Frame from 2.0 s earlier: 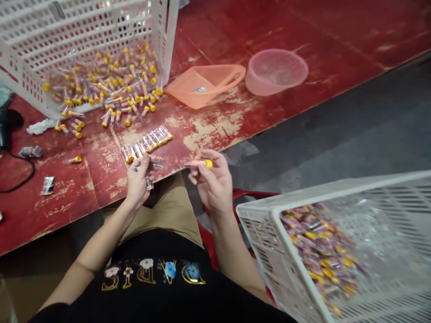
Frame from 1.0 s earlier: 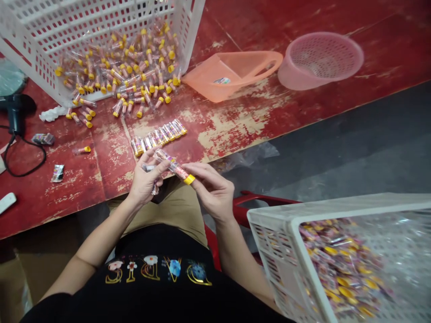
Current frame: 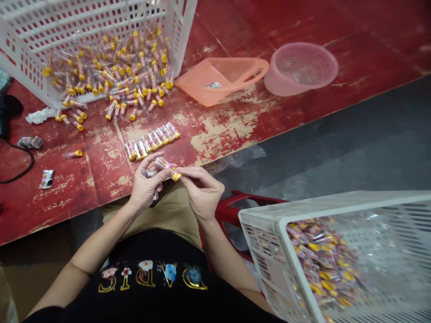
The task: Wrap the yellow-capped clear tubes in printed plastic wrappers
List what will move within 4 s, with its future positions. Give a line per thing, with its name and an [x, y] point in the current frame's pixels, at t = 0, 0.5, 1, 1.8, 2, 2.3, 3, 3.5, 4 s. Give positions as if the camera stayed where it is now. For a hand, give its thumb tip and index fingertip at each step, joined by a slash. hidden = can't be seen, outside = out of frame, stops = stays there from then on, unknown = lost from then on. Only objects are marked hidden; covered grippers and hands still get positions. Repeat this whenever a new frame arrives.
yellow-capped clear tube: [169, 170] [179, 129] [179, 134] stops
yellow-capped clear tube: [74, 154] [74, 154] [74, 154] [74, 154] [74, 154] [80, 161] [133, 181] [139, 181] [139, 181]
bunch of printed plastic wrappers: [153, 180] [138, 182] [131, 187] [92, 205] [76, 205] [67, 209] [106, 195] [119, 191] [129, 196]
left hand: [172, 169]/[165, 152] [141, 171]/[139, 160] [122, 169]/[126, 164] [89, 189]/[97, 191] [64, 194]/[77, 196] [57, 194]/[68, 197] [104, 178]/[111, 184] [126, 175]/[130, 170] [144, 183]/[140, 170]
right hand: [179, 176]/[178, 173] [189, 131]/[187, 129] [132, 177]/[135, 181] [79, 186]/[91, 185] [67, 178]/[79, 183] [82, 162]/[82, 162] [141, 185]/[139, 176] [156, 187]/[147, 178] [152, 186]/[146, 181]

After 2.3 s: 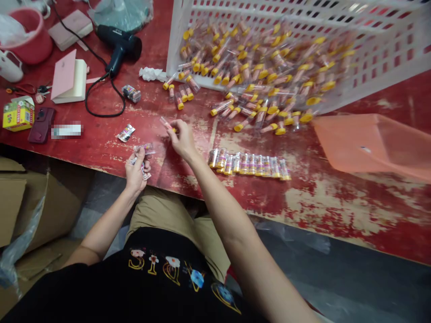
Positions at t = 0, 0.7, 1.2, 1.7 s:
yellow-capped clear tube: [168, 127] [256, 194] [263, 199] [258, 197]
bunch of printed plastic wrappers: [141, 165] [200, 183] [220, 190] [223, 200]
left hand: [146, 147]/[144, 154] [220, 168]/[205, 174] [255, 183]/[235, 175] [262, 203]/[244, 181]
right hand: [169, 129]/[168, 128] [252, 202]/[262, 192] [271, 217]/[283, 205] [263, 211]/[274, 206]

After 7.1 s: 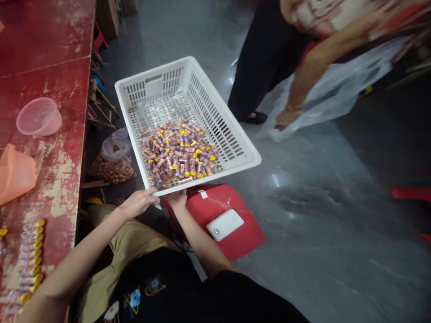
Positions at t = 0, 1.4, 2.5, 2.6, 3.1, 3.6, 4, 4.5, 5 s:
bunch of printed plastic wrappers: [155, 201] [154, 197] outside outside outside outside outside outside outside
white plastic crate of wrapped tubes: [185, 128] [195, 153] [103, 261] stops
left hand: [152, 199]/[157, 205] [160, 197]/[159, 199] outside outside outside outside outside outside outside
right hand: [178, 178]/[173, 177] [258, 185]/[262, 183] outside outside outside outside outside outside outside

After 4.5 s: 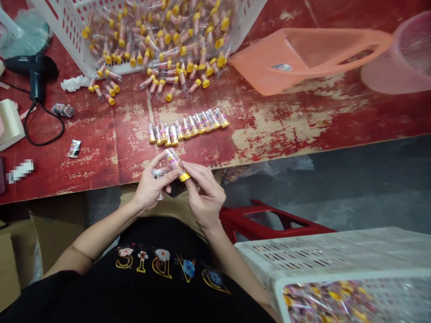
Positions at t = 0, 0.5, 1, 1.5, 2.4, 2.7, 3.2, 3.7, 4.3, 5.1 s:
yellow-capped clear tube: [177, 166] [175, 165] [186, 144] hidden hidden hidden hidden hidden hidden hidden
yellow-capped clear tube: [108, 96] [108, 96] [108, 96] [108, 96] [108, 96] [108, 96] [108, 96] [108, 96] [108, 106] [170, 164]
bunch of printed plastic wrappers: [159, 179] [160, 180] [164, 171] [163, 170] [131, 164] [132, 170] [133, 159] [124, 165] [87, 164] [126, 160]
left hand: [182, 171]/[170, 150] [184, 173]/[170, 151] [175, 149]/[173, 142] [165, 153]/[166, 143] [144, 159]/[142, 159] [105, 153]/[138, 150] [107, 157]/[131, 146] [133, 157]/[133, 162] [89, 150]/[95, 160] [140, 148]/[140, 161]
right hand: [186, 178]/[184, 164] [185, 174]/[182, 166] [194, 148]/[192, 142] [178, 161]/[180, 161] [138, 153]/[140, 152] [128, 155]/[130, 152] [132, 151]/[139, 154] [140, 148]/[143, 144] [104, 105]/[107, 98] [178, 173]/[177, 159]

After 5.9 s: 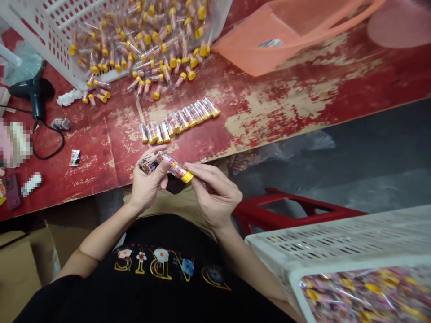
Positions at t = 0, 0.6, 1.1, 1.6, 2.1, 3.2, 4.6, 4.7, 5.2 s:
yellow-capped clear tube: [177, 169] [176, 168] [173, 164] [186, 119] [178, 120] stops
yellow-capped clear tube: hidden hidden hidden hidden hidden [170, 156] [171, 161] [174, 160] [177, 161]
bunch of printed plastic wrappers: [150, 163] [152, 166] [154, 164] [147, 164] [145, 165] [127, 159] [141, 159] [144, 160] [150, 166]
left hand: [169, 160]/[166, 149] [174, 162]/[171, 149] [173, 161]/[171, 147] [148, 150]/[153, 147] [143, 150]/[151, 150] [130, 143]/[129, 146] [161, 155]/[157, 145] [165, 157]/[159, 145] [173, 165]/[164, 143]
right hand: [191, 177]/[188, 167] [187, 172]/[186, 166] [184, 169]/[182, 165] [185, 128]/[185, 123] [160, 156]/[160, 158] [157, 164]/[155, 153] [175, 187]/[170, 163] [182, 178]/[175, 160] [185, 171]/[180, 165]

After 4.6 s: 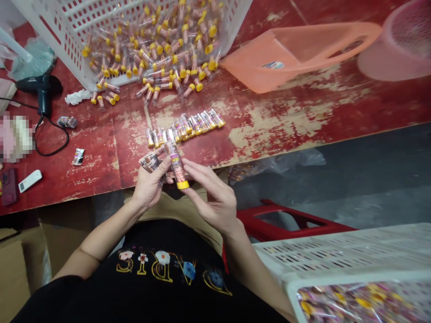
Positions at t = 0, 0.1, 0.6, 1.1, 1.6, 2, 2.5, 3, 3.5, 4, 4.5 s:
yellow-capped clear tube: [177, 166] [180, 165] [183, 166] [185, 159] [197, 118] [197, 118] [197, 118] hidden hidden hidden hidden
yellow-capped clear tube: hidden hidden hidden hidden hidden hidden hidden hidden [203, 162] [250, 170] [234, 154]
bunch of printed plastic wrappers: [152, 161] [154, 163] [159, 169] [163, 162] [158, 163] [157, 165] [129, 160] [130, 157] [174, 160] [193, 150] [205, 152]
left hand: [173, 159]/[167, 149] [177, 161]/[170, 149] [184, 170]/[175, 148] [182, 160]/[173, 143] [163, 152]/[165, 145] [155, 151]/[160, 150] [135, 148]/[135, 157] [138, 149]/[132, 156] [194, 154]/[179, 159] [216, 133]/[198, 141] [232, 153]/[207, 151]
right hand: [184, 191]/[184, 167] [192, 182]/[188, 165] [194, 176]/[192, 170] [196, 164]/[193, 159] [185, 145]/[188, 142] [174, 160]/[169, 157] [152, 128]/[151, 128] unknown

